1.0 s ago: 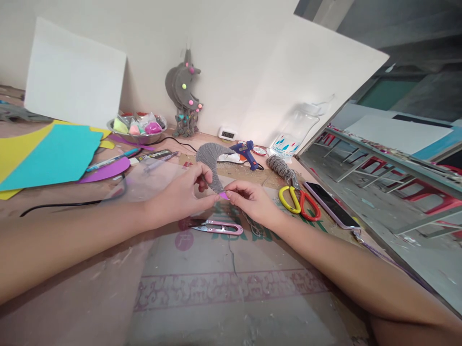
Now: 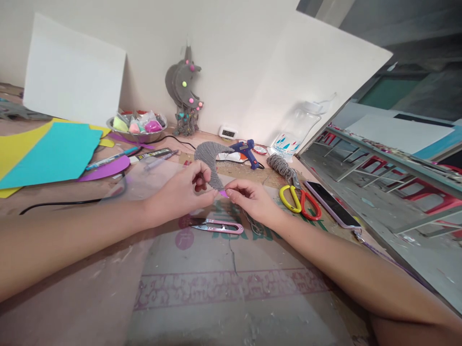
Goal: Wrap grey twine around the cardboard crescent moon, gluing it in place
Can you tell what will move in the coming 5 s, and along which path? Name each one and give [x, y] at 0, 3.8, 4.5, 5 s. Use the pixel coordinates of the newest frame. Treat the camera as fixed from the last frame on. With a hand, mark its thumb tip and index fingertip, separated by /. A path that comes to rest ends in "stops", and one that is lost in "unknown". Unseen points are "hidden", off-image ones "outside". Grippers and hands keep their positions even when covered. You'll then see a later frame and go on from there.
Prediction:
twine-wrapped crescent moon: [206, 157] [197, 156] [199, 155] [193, 154]
blue hot glue gun: [245, 149] [245, 149] [255, 141] [246, 194]
grey twine strand: [248, 218] [225, 211] stops
left hand: [211, 193]/[206, 182] [208, 165]/[198, 184] [209, 168]/[200, 186] [204, 164]/[201, 183]
right hand: [226, 192]/[226, 196] [260, 145]/[263, 152] [250, 153]/[248, 151] [241, 204]/[242, 202]

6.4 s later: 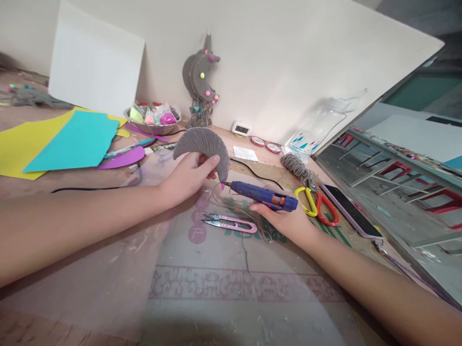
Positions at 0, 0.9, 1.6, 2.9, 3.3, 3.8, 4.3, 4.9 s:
blue hot glue gun: [263, 196] [261, 197] [263, 195] [270, 140] [263, 146] stops
grey twine strand: [238, 210] [238, 210] [238, 210] [238, 210] [238, 210] [225, 201] [253, 179] [233, 200]
right hand: [249, 205]/[258, 205] [248, 207]/[255, 203] [249, 203]/[262, 205] [264, 148]/[266, 150] [265, 154]/[270, 151] [230, 206]/[228, 204] [263, 180]/[255, 183] [233, 195]/[241, 189]

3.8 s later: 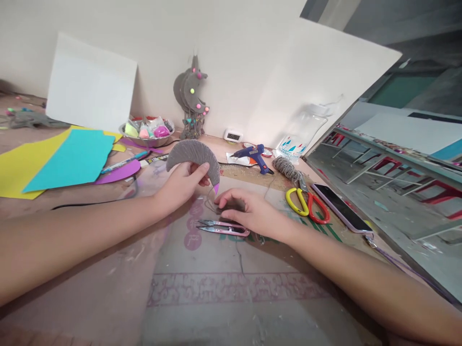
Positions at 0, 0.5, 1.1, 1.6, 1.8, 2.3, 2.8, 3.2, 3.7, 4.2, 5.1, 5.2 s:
twine-wrapped crescent moon: [199, 153] [200, 155] [201, 154] [205, 159] stops
grey twine strand: [219, 207] [243, 185] [226, 205] [228, 194] stops
left hand: [211, 162]/[208, 180] [213, 165]/[208, 183] [213, 166]/[209, 183] [217, 173]/[212, 189] stops
right hand: [223, 211]/[221, 210] [251, 185]/[244, 188] [224, 200]/[232, 195] [227, 193]/[227, 195] [227, 191]/[228, 194] [230, 193]/[229, 196] [230, 193]/[229, 195] [230, 193]/[229, 195] [230, 192]/[229, 194] [231, 193]/[230, 195] [231, 192]/[229, 191] [228, 195]/[228, 192]

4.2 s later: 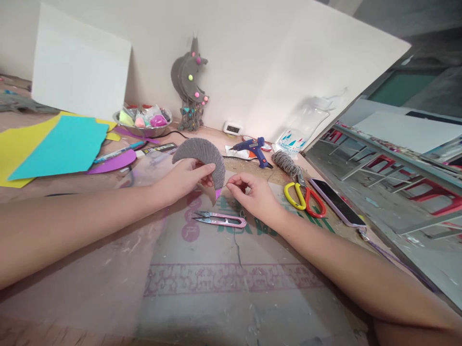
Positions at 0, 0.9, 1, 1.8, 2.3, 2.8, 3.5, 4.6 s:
twine-wrapped crescent moon: [204, 151] [204, 150] [204, 149] [205, 151] [206, 151] [205, 151] [213, 150] [214, 148]
left hand: [218, 165]/[215, 180] [217, 164]/[213, 180] [217, 164]/[213, 180] [218, 167]/[214, 183] [219, 167]/[214, 184] [219, 167]/[214, 183] [221, 182]/[217, 188] [221, 191]/[217, 192]

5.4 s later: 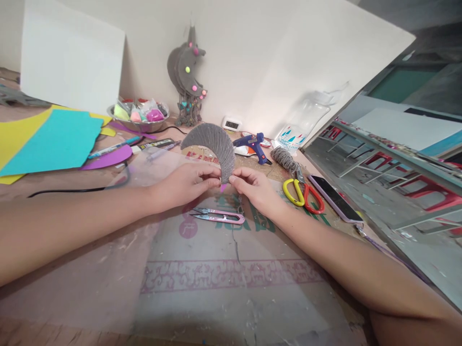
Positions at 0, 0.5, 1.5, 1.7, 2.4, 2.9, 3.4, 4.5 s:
twine-wrapped crescent moon: [214, 138] [211, 144] [207, 147] [207, 147] [203, 145] [212, 150] [216, 145] [204, 136]
left hand: [217, 180]/[215, 190] [220, 170]/[211, 182] [219, 171]/[210, 185] [219, 171]/[211, 186] [218, 164]/[212, 179] [220, 174]/[211, 185] [224, 174]/[218, 184] [219, 166]/[213, 175]
right hand: [229, 178]/[231, 184] [226, 180]/[228, 185] [224, 184]/[225, 188] [224, 183]/[224, 187] [237, 170]/[233, 172] [228, 178]/[229, 182] [227, 183]/[225, 183] [261, 149]/[263, 150]

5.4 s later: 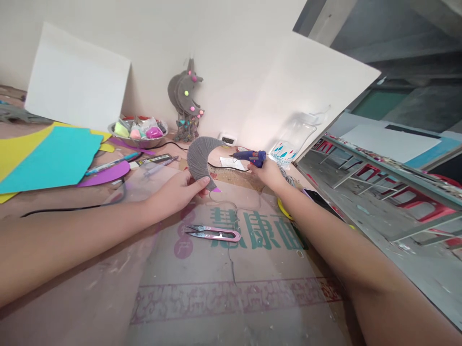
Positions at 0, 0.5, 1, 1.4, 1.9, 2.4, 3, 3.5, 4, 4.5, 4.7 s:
blue hot glue gun: [251, 157] [259, 187] [251, 199] [248, 200] stops
right hand: [249, 165]/[252, 161] [248, 194]/[250, 194] [242, 205]/[245, 205] [240, 207]/[243, 206] [240, 208]/[245, 208] [239, 207]/[246, 208] [239, 206]/[245, 206] [239, 208]/[244, 207] [240, 207]/[244, 207] [238, 206]/[243, 203] [238, 205]/[241, 202]

